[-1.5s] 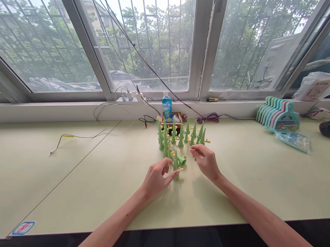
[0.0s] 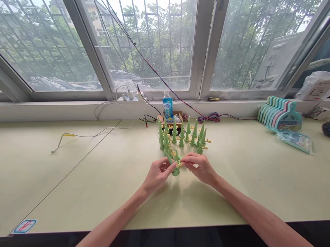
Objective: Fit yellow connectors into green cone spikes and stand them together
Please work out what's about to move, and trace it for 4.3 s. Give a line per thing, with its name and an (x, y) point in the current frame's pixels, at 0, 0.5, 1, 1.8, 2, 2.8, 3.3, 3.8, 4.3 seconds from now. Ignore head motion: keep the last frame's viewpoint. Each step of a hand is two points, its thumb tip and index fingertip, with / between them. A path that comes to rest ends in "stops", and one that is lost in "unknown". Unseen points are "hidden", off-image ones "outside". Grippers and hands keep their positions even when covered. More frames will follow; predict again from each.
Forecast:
small yellow connector: (181, 163) (181, 164) (180, 165) (180, 165) (180, 166) (180, 168) stops
right hand: (183, 163)/(179, 163) (182, 166)/(178, 165) (181, 166)/(180, 169) (181, 166)/(180, 168) (181, 166)/(181, 168) (181, 165)/(187, 174) (180, 169)/(184, 172) (180, 169)/(182, 172) (181, 167)/(188, 177)

